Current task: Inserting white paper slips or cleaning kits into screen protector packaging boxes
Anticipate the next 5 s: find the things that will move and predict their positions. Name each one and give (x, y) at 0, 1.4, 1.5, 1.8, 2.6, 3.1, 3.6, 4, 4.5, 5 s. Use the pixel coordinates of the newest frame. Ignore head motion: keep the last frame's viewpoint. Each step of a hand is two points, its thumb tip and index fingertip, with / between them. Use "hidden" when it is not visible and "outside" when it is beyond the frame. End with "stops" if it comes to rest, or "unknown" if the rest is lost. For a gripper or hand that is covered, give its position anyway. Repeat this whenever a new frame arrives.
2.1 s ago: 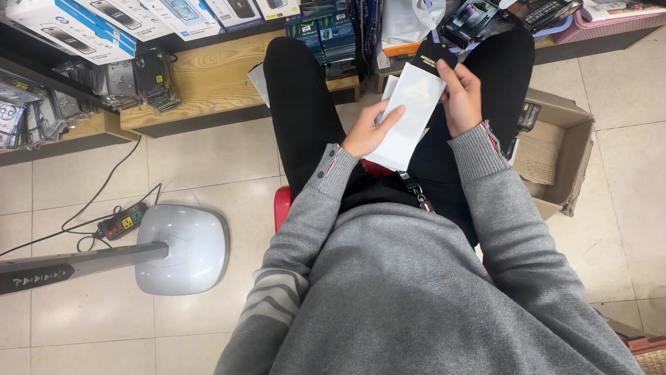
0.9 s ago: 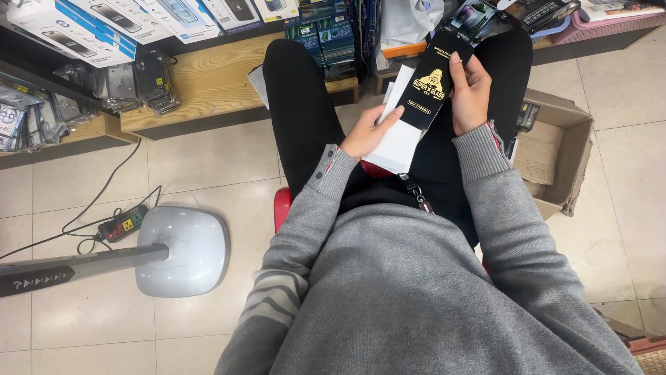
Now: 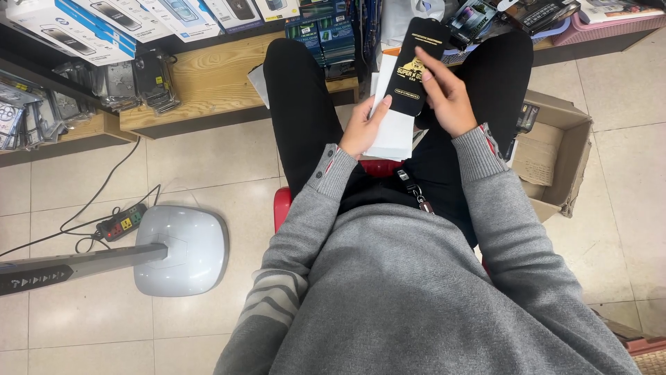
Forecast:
black screen protector with gold logo: (415, 68) (419, 67) (423, 71) (431, 84) (428, 79) (428, 81) (413, 65) (421, 71) (428, 78) (424, 76)
left hand: (388, 100)/(397, 98) (391, 104)/(396, 96) (393, 106)/(400, 105) (399, 112)/(408, 110) (396, 108)/(405, 109) (397, 109)/(407, 109) (385, 99)/(392, 93) (397, 101)/(402, 109) (397, 109)/(406, 105) (393, 105)/(402, 106)
right hand: (424, 73)/(418, 49) (441, 64)/(424, 54) (448, 60)/(435, 45) (454, 57)/(458, 28) (429, 71)/(413, 67) (436, 65)/(439, 35) (405, 99)/(391, 88) (419, 83)/(405, 80) (448, 58)/(434, 43) (439, 63)/(439, 37)

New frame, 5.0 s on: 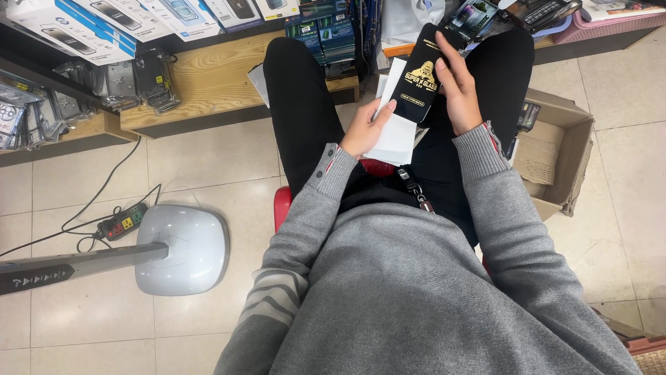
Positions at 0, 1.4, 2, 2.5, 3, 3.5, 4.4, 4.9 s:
black screen protector with gold logo: (425, 74) (419, 68) (420, 70) (389, 52) (403, 55) (425, 72) (402, 57) (407, 59)
bunch of white paper sleeves: (394, 119) (393, 116) (393, 115) (381, 104) (387, 108) (395, 121) (387, 109) (389, 111)
left hand: (393, 104)/(402, 104) (390, 102)/(398, 101) (390, 102)/(398, 102) (370, 89)/(380, 90) (381, 95)/(389, 90) (394, 105)/(401, 111) (380, 94)/(389, 88) (384, 97)/(392, 101)
right hand: (439, 61)/(439, 35) (447, 58)/(428, 53) (442, 61)/(446, 31) (407, 94)/(395, 84) (420, 80)/(402, 87) (449, 58)/(441, 36) (405, 97)/(393, 85) (411, 90)/(400, 87)

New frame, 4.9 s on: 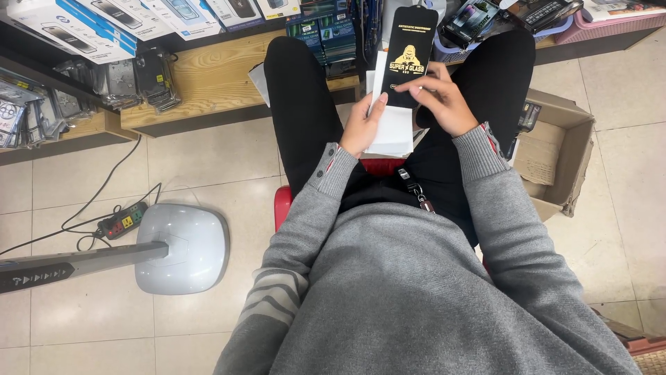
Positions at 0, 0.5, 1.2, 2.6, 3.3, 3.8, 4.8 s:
black screen protector with gold logo: (408, 58) (430, 79) (420, 67) (429, 80) (408, 59) (409, 58) (422, 70)
bunch of white paper sleeves: (389, 110) (397, 123) (394, 117) (397, 121) (388, 110) (389, 109) (393, 117)
left hand: (385, 97)/(392, 101) (398, 110)/(406, 110) (392, 102)/(400, 103) (397, 107)/(407, 101) (381, 95)/(388, 85) (384, 96)/(391, 90) (391, 102)/(399, 99)
right hand: (411, 90)/(400, 86) (451, 58)/(452, 33) (410, 88)/(401, 69) (445, 59)/(456, 26) (403, 98)/(391, 82) (408, 90)/(396, 94) (443, 62)/(447, 32)

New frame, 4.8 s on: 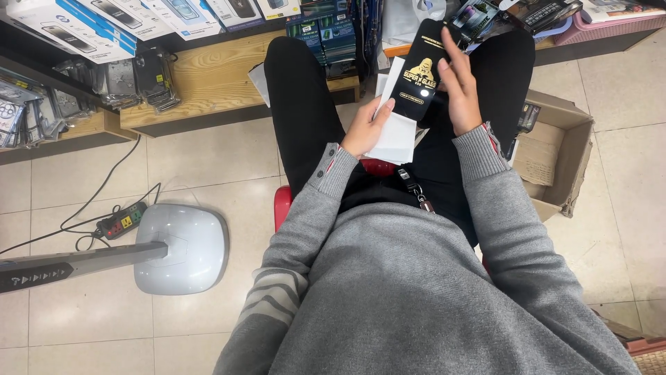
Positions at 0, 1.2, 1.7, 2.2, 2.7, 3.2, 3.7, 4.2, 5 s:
black screen protector with gold logo: (423, 71) (406, 57) (428, 79) (409, 61) (412, 74) (412, 74) (430, 73) (417, 62) (436, 81)
left hand: (392, 102)/(399, 99) (381, 95)/(388, 92) (396, 108)/(403, 100) (381, 96)/(389, 89) (387, 101)/(395, 108) (391, 106)/(398, 110) (402, 99)/(408, 101) (390, 93)/(400, 98) (402, 106)/(411, 111)
right hand: (443, 62)/(447, 32) (424, 75)/(407, 80) (451, 56)/(461, 26) (417, 81)/(412, 54) (413, 112)/(402, 108) (429, 90)/(416, 89) (451, 57)/(465, 21) (406, 99)/(394, 91) (433, 70)/(437, 33)

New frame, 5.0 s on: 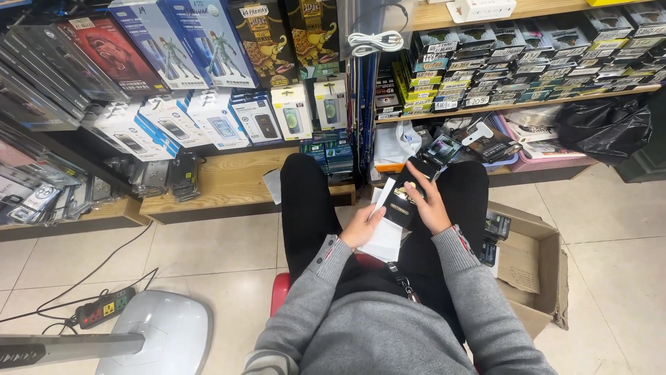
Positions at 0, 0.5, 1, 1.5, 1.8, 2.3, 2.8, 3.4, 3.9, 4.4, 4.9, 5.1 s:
black screen protector with gold logo: (409, 192) (393, 177) (383, 170) (398, 182) (408, 192) (398, 181) (386, 173) (393, 176) (409, 192) (401, 184) (385, 172) (384, 171)
bunch of white paper sleeves: (383, 225) (380, 214) (375, 209) (380, 218) (383, 226) (381, 219) (377, 211) (379, 215) (383, 227) (380, 221) (376, 211) (375, 210)
left hand: (385, 208)/(393, 212) (374, 197)/(383, 202) (369, 193)/(376, 200) (379, 201)/(385, 208) (386, 208)/(392, 214) (377, 200)/(384, 207) (369, 193)/(378, 200) (375, 196)/(382, 202) (386, 210)/(391, 219) (379, 203)/(386, 210) (370, 194)/(378, 198) (370, 193)/(377, 198)
right hand: (405, 184)/(406, 161) (385, 209)/(376, 197) (400, 190)/(391, 193) (418, 177)/(414, 162) (422, 175)/(431, 153) (387, 198)/(383, 180) (387, 206)/(382, 204) (418, 177)/(406, 174) (422, 175)/(425, 155) (388, 200)/(382, 183) (385, 206)/(378, 202) (401, 187)/(396, 178)

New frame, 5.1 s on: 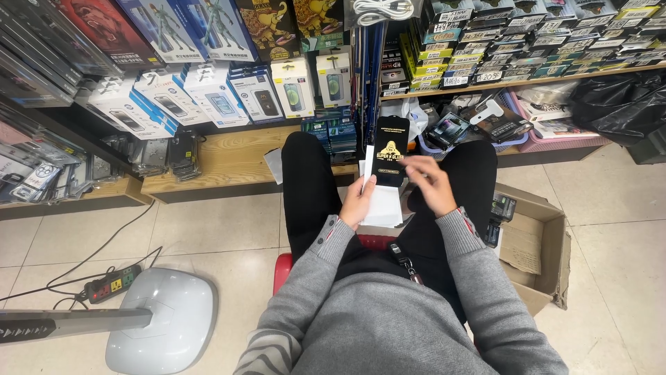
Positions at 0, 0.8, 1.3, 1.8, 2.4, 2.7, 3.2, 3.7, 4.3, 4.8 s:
black screen protector with gold logo: (390, 151) (401, 166) (433, 148) (423, 151) (426, 151) (426, 152) (422, 152) (416, 155) (413, 157) (411, 158)
bunch of white paper sleeves: (380, 192) (387, 201) (389, 209) (391, 212) (392, 214) (393, 215) (389, 211) stops
left hand: (375, 175)/(382, 180) (389, 177)/(393, 179) (392, 190)/(394, 188) (396, 193)/(399, 191) (399, 195)/(400, 200) (401, 197)/(401, 200) (394, 189)/(398, 188) (390, 186)/(393, 184) stops
right hand: (407, 168)/(403, 159) (402, 170)/(399, 163) (430, 156)/(432, 151) (409, 166)/(418, 148) (412, 165)/(424, 150) (411, 167)/(422, 151) (409, 168)/(419, 152) (408, 170)/(410, 157) (405, 170)/(406, 165) (408, 168)/(406, 164)

